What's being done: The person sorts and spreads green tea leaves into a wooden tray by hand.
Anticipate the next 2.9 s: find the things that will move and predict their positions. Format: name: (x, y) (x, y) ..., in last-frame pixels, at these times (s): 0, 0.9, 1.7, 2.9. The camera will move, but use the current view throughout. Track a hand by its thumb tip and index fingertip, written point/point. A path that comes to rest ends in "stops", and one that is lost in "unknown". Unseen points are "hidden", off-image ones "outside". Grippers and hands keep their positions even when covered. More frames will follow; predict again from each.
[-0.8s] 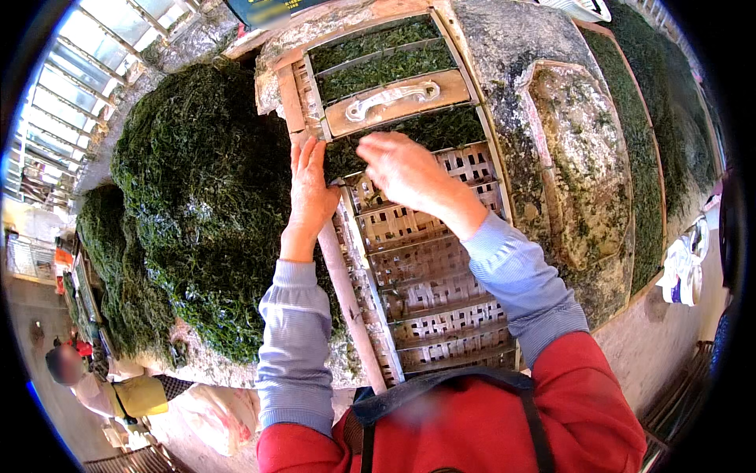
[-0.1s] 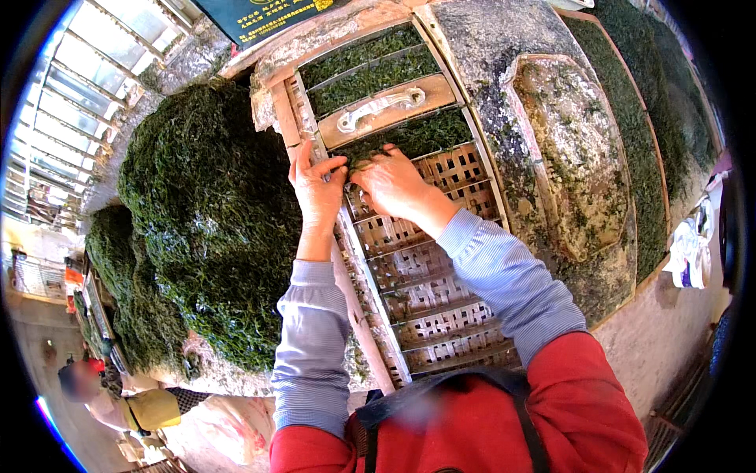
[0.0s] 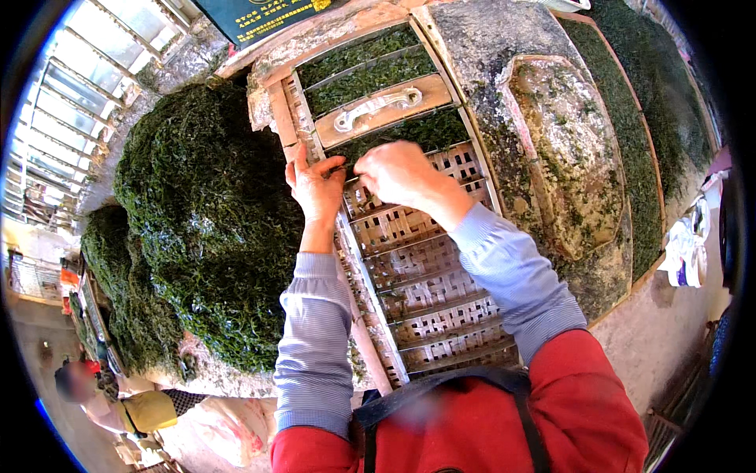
left hand: (338, 174)/(337, 161) (349, 180)/(368, 164) (332, 182)/(344, 173) (355, 172)/(355, 164)
right hand: (370, 181)/(371, 174) (552, 176)/(566, 148) (370, 144)/(363, 136) (456, 152)/(443, 145)

